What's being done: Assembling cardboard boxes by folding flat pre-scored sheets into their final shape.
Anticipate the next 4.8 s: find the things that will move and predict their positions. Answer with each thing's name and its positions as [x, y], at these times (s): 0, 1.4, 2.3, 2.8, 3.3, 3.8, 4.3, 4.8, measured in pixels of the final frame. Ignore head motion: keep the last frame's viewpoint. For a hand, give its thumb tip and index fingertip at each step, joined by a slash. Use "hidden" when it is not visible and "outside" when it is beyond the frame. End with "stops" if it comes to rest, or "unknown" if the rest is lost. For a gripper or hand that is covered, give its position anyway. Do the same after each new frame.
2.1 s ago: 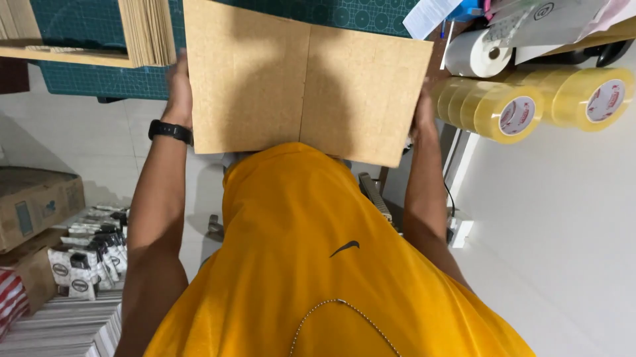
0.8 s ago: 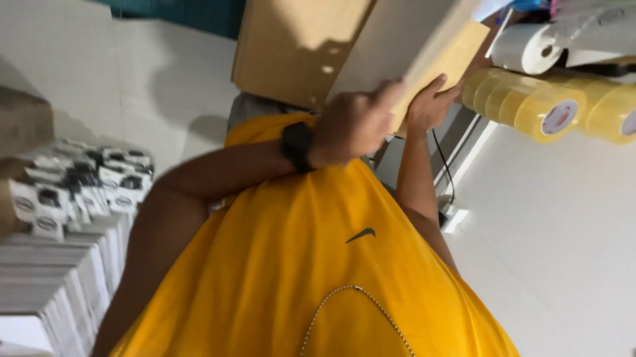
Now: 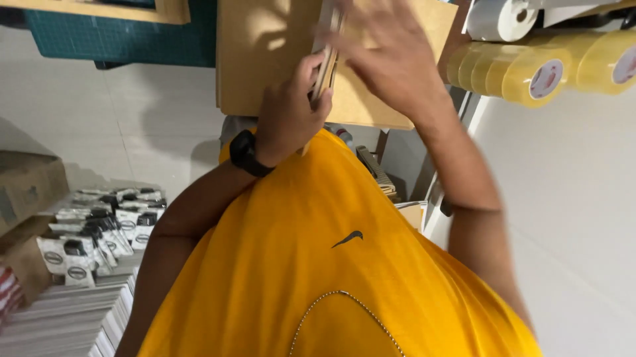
thick stack of flat brown cardboard sheets: [263, 55] [263, 55] hidden hidden [333, 49] [324, 55] [327, 52] outside
thin bundle of flat brown cardboard sheets: [326, 45] [447, 58] [345, 66] [338, 63] hidden hidden hidden hidden
left hand: [326, 91]/[322, 57] [317, 48]/[281, 10] [235, 33]/[227, 24] [241, 37]/[219, 17] [236, 60]/[213, 38] [201, 99]/[217, 91] [206, 71]/[217, 54] outside
right hand: [349, 53]/[337, 26] outside [433, 83]/[434, 76] [423, 82]/[428, 80] [422, 79]/[424, 79] [421, 78]/[406, 76] [413, 91]/[411, 86] [388, 89]/[372, 86]

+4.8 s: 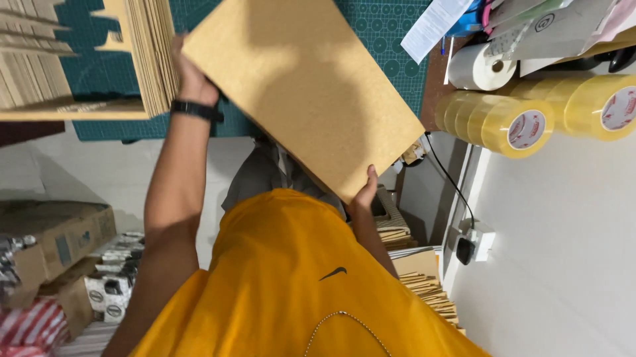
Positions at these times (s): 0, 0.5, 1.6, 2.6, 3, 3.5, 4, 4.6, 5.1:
thick stack of flat brown cardboard sheets: [303, 91] [313, 47] [300, 66] [281, 57] [276, 47] [272, 27] [271, 42] [272, 54] [275, 60]
left hand: [182, 104]/[192, 92] outside [241, 110]/[224, 96] [234, 112]/[226, 96] [231, 110]/[223, 96] [235, 99]/[224, 93] [230, 99]/[219, 93] [241, 113]/[225, 108] [237, 123]/[235, 123]
right hand: [371, 163]/[361, 157] [313, 144]/[307, 133] [372, 134]/[373, 146] [325, 22]/[327, 14] [334, 49]/[338, 33] [313, 69]/[330, 53] [314, 80]/[331, 67] [322, 91]/[342, 77] [303, 107]/[332, 84]

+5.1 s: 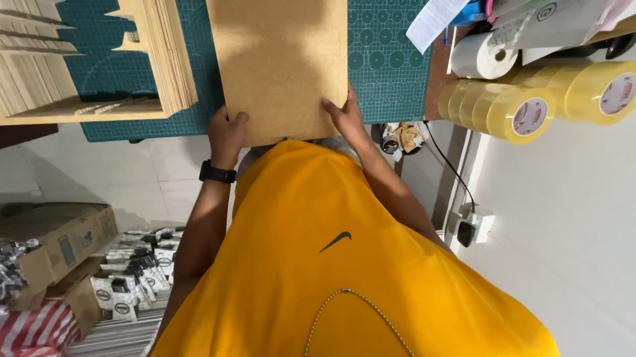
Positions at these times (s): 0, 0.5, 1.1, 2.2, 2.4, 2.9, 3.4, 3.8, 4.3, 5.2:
thick stack of flat brown cardboard sheets: [282, 50] [284, 51] [284, 53] [283, 57] [284, 57] [283, 57] hidden hidden hidden [283, 93]
thin bundle of flat brown cardboard sheets: hidden hidden hidden hidden hidden hidden [293, 61] [284, 56] [280, 54] [333, 56]
left hand: [247, 114]/[245, 113] [248, 104]/[232, 103] [246, 102]/[229, 99] [254, 103]/[239, 100] [254, 107]/[239, 99] [248, 109]/[237, 100] [251, 79]/[244, 86] [247, 82]/[240, 83] [261, 84]/[247, 87] [284, 178]/[261, 150]
right hand: [312, 96]/[339, 72] [323, 100]/[344, 74] [324, 101]/[344, 77] [330, 95]/[344, 76] [324, 97]/[341, 75] [320, 97]/[339, 74] [360, 73]/[366, 68] [341, 73]/[343, 73] [333, 65]/[345, 63] [366, 91]/[337, 74]

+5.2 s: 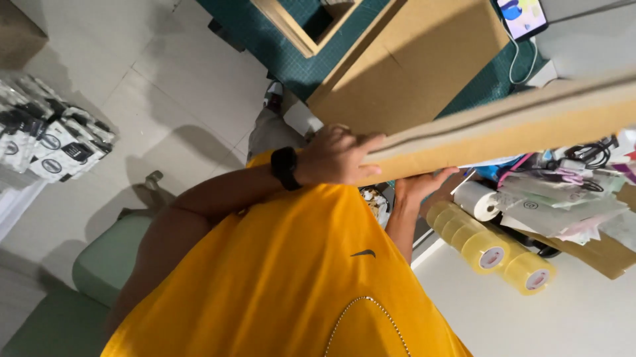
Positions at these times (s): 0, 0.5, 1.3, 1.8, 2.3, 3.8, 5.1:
thin bundle of flat brown cardboard sheets: [507, 129] [430, 138] outside outside outside outside outside
left hand: [378, 170]/[389, 137] [311, 203]/[296, 176] outside outside outside [106, 97]/[103, 106] [331, 107]/[331, 90]
right hand: [455, 162]/[434, 135] [434, 163]/[417, 143] [149, 75]/[148, 47] outside outside [85, 58]/[93, 28] [398, 161]/[413, 156]

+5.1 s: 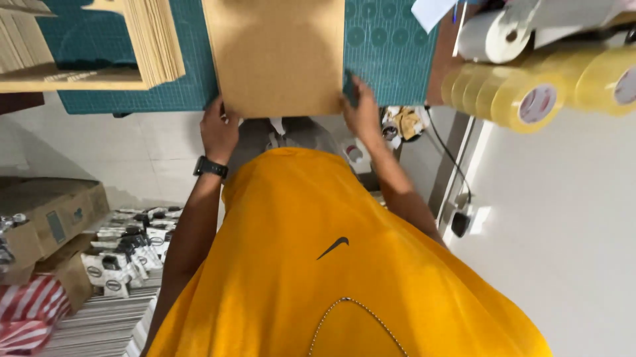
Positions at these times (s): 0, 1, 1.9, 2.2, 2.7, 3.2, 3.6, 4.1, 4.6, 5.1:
thick stack of flat brown cardboard sheets: [278, 48] [276, 27] outside outside outside outside outside outside outside [280, 6]
left hand: [233, 111]/[223, 94] [228, 109]/[221, 98] [233, 102]/[228, 93] [233, 101]/[221, 93] [241, 103]/[232, 96] [237, 103]/[230, 97] [233, 102]/[230, 94] [235, 103]/[231, 95] [233, 99]/[230, 96] [233, 98]/[230, 94]
right hand: [340, 96]/[353, 76] [322, 89]/[335, 90] [364, 104]/[372, 96] [355, 102]/[365, 93] [348, 95]/[356, 84] [338, 98]/[351, 77] [335, 92]/[344, 76] stops

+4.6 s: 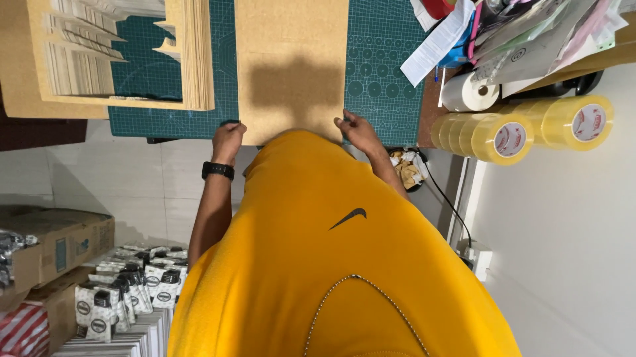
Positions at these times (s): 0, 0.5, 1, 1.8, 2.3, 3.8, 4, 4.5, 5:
thick stack of flat brown cardboard sheets: [291, 55] [292, 60] [291, 81] [291, 95] [289, 86] stops
left hand: [247, 127]/[245, 126] [247, 126]/[245, 125] [243, 131]/[241, 127] [241, 131]/[240, 128] [247, 110]/[243, 112] [259, 127]/[241, 121] [257, 130]/[243, 123] [252, 129]/[244, 122] [240, 120]/[240, 116]
right hand: [335, 121]/[343, 113] [334, 125]/[341, 114] [332, 133]/[340, 120] [336, 135]/[343, 124] [336, 124]/[344, 125] [329, 127]/[339, 119] [329, 128]/[340, 119] [332, 129]/[342, 122] [338, 126]/[342, 123]

